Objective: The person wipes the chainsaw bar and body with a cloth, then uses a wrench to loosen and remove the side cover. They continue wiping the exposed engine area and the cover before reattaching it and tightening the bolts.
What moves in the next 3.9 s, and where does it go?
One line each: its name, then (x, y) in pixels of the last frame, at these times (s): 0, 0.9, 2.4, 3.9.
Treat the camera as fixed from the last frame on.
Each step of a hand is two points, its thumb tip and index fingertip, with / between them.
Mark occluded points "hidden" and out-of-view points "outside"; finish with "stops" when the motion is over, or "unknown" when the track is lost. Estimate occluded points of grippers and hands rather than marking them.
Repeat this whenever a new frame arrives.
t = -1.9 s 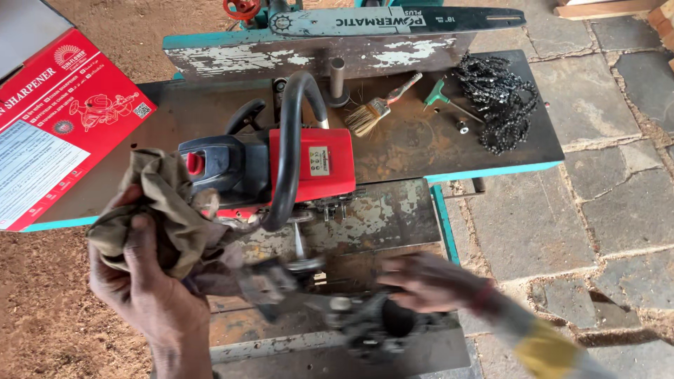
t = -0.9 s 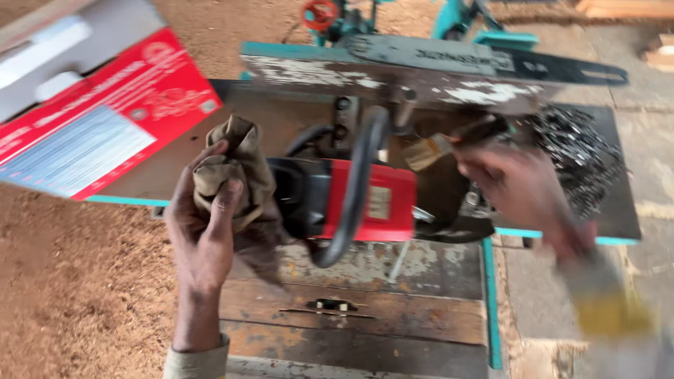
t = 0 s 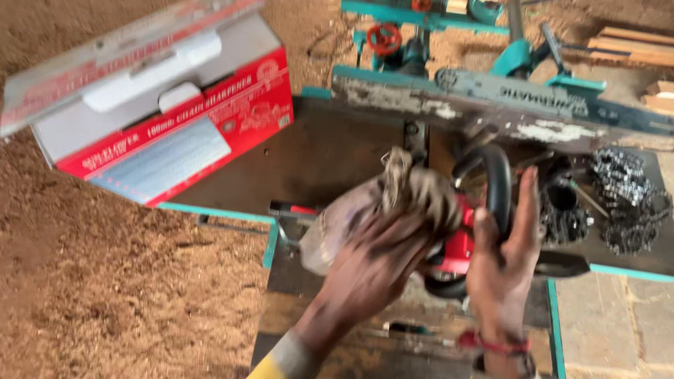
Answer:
olive-brown cloth rag: (384, 202) (361, 217) (323, 237) (322, 237)
red and black chainsaw body: (448, 237) (459, 232) (434, 225) (437, 227)
left hand: (418, 252)/(425, 229) (388, 261)/(402, 225) (362, 204)/(361, 204) (334, 241)/(331, 227)
right hand: (483, 214)/(535, 174) (476, 215)/(527, 178) (496, 212)/(551, 169) (494, 211)/(529, 172)

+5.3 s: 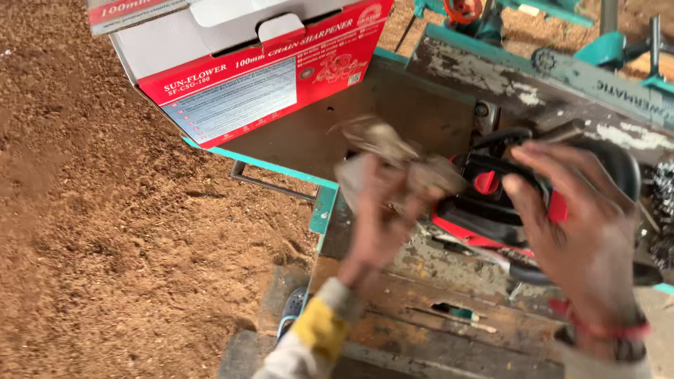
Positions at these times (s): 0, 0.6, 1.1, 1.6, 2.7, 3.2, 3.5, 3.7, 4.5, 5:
olive-brown cloth rag: (392, 163) (398, 186) (383, 200) (387, 194) (374, 168) (387, 170) (395, 239) (381, 222) (388, 243) (380, 234)
red and black chainsaw body: (521, 208) (530, 215) (526, 224) (515, 222) (520, 202) (524, 210) (525, 211) (528, 215) (528, 219) (527, 227)
left hand: (416, 193)/(411, 171) (405, 191)/(402, 211) (411, 219)/(410, 207) (410, 214)/(415, 208) (379, 245)/(382, 206) (413, 251)/(395, 221) (392, 321)/(385, 314) (390, 258)/(366, 223) (406, 287)/(394, 243) (406, 263)/(389, 215)
right hand: (511, 188)/(523, 162) (466, 179)/(480, 143) (455, 187)/(474, 150) (457, 181)/(473, 147) (469, 166)/(477, 155) (467, 167)/(478, 157) (462, 173)/(477, 160) (457, 178)/(478, 162) (465, 172)/(482, 162) (461, 180)/(481, 165)

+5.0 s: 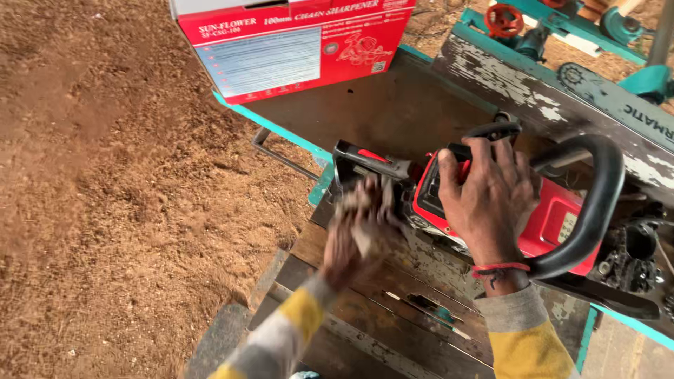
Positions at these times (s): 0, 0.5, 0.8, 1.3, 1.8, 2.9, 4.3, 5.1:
olive-brown cloth rag: (371, 213) (365, 220) (390, 154) (365, 167) (388, 150) (385, 194) (391, 175) (406, 253)
red and black chainsaw body: (500, 208) (501, 203) (501, 202) (502, 196) (493, 197) (497, 200) (502, 186) (505, 205)
left hand: (392, 245)/(381, 194) (365, 237)/(365, 202) (398, 169)/(403, 143) (354, 188)/(363, 165) (378, 168)/(385, 134) (380, 192)/(393, 183) (387, 219)/(412, 190) (421, 210)/(411, 172)
right hand: (443, 157)/(465, 146) (448, 153)/(466, 144) (447, 152)/(468, 146) (450, 172)/(471, 157) (448, 191)/(468, 166) (461, 174)/(471, 168) (457, 152)/(464, 152) (413, 309)/(407, 275)

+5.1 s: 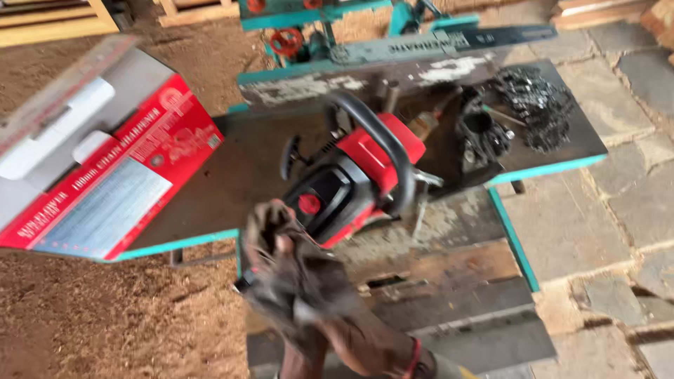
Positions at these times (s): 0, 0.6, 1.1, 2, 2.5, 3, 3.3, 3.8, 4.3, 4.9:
olive-brown cloth rag: (295, 274) (311, 284) (270, 267) (312, 301) (311, 296) (304, 311) (237, 258) (271, 258) (277, 266) (278, 272)
red and black chainsaw body: (348, 179) (348, 179) (347, 179) (350, 180) (345, 178) (331, 179) (334, 181) (335, 187) (335, 190) (329, 179)
steel T-shaped socket wrench: (423, 200) (423, 200) (420, 184) (298, 258) (335, 259) (304, 253) (314, 267) (321, 311) (321, 305) (263, 302)
left hand: (289, 232)/(267, 207) (305, 282)/(290, 269) (279, 268)/(248, 250) (312, 297)/(286, 269) (313, 299)/(290, 268) (271, 305)/(268, 303) (212, 259)/(206, 256) (283, 271)/(284, 256) (288, 277)/(291, 266) (271, 281)/(291, 276)
right hand: (311, 318)/(303, 291) (423, 174)/(430, 163) (420, 171)/(420, 163) (340, 267)/(339, 256) (363, 273)/(362, 261) (336, 269)/(337, 259) (343, 276)/(343, 266) (336, 319)/(339, 298) (337, 313)/(343, 292) (272, 351)/(286, 305)

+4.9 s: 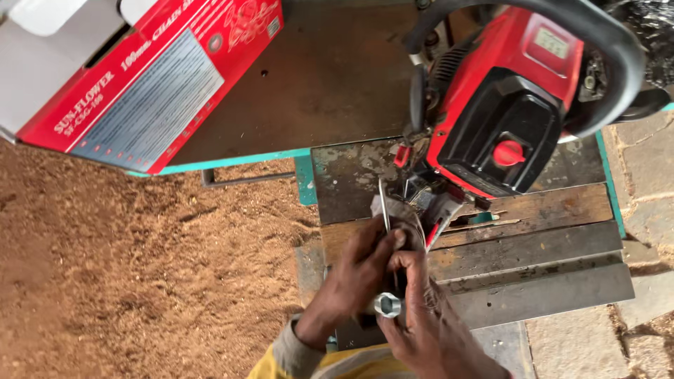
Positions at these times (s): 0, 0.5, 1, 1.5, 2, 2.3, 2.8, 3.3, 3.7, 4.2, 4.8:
olive-brown cloth rag: (398, 221) (324, 243) (336, 238) (332, 235) (398, 195) (370, 222) (370, 211) (385, 215) (382, 224) (371, 207) (371, 204)
red and black chainsaw body: (505, 111) (492, 111) (490, 114) (489, 114) (494, 112) (494, 112) (494, 112) (498, 131) (500, 143) (500, 128) (507, 131)
steel T-shaped socket wrench: (390, 258) hidden hidden hidden (433, 212) (516, 236) (517, 241) (564, 254) (502, 240) (486, 216) (487, 216)
left hand: (397, 232)/(407, 227) (392, 227)/(391, 203) (410, 226)/(409, 233) (412, 223)/(406, 227) (420, 209)/(435, 200) (355, 195)/(367, 188) (399, 246)/(377, 199) (433, 258)/(411, 221) (422, 261)/(409, 226) (402, 248)/(396, 215) (403, 244)/(399, 209)
right hand: (384, 309)/(397, 259) (445, 235)/(449, 223) (441, 234)/(438, 222) (438, 235)/(436, 225) (420, 281)/(451, 205) (520, 265)/(524, 233) (517, 242)/(511, 218) (570, 261)/(553, 245) (512, 238)/(497, 225) (497, 217)/(484, 209) (506, 219)/(491, 211)

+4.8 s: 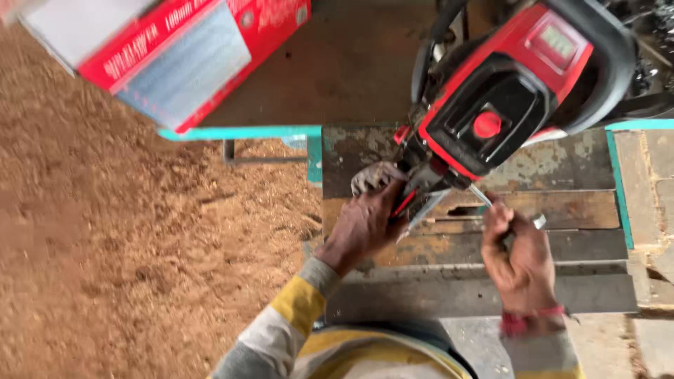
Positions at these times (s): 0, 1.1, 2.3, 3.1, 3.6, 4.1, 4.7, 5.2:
olive-brown cloth rag: (376, 177) (370, 183) (387, 80) (400, 107) (411, 108) (411, 153) (523, 35) (510, 44)
red and black chainsaw body: (500, 97) (534, 97) (487, 57) (493, 68) (502, 68) (493, 68) (523, 99) (517, 92)
steel T-shaped socket wrench: (493, 205) hidden (555, 31) (542, 51) (531, 55) (532, 47) (562, 49) (540, 62)
left hand: (404, 217)/(403, 184) (356, 195)/(353, 187) (408, 114)/(413, 111) (423, 130)/(422, 131) (433, 133)/(434, 133) (423, 170)/(427, 166) (510, 21)/(508, 44) (516, 40)/(517, 59)
right hand: (511, 209)/(497, 201) (489, 233)/(475, 229) outside outside/(565, 14) (566, 6)/(558, 25) outside/(551, 22) outside/(589, 19) (586, 14)/(568, 29)

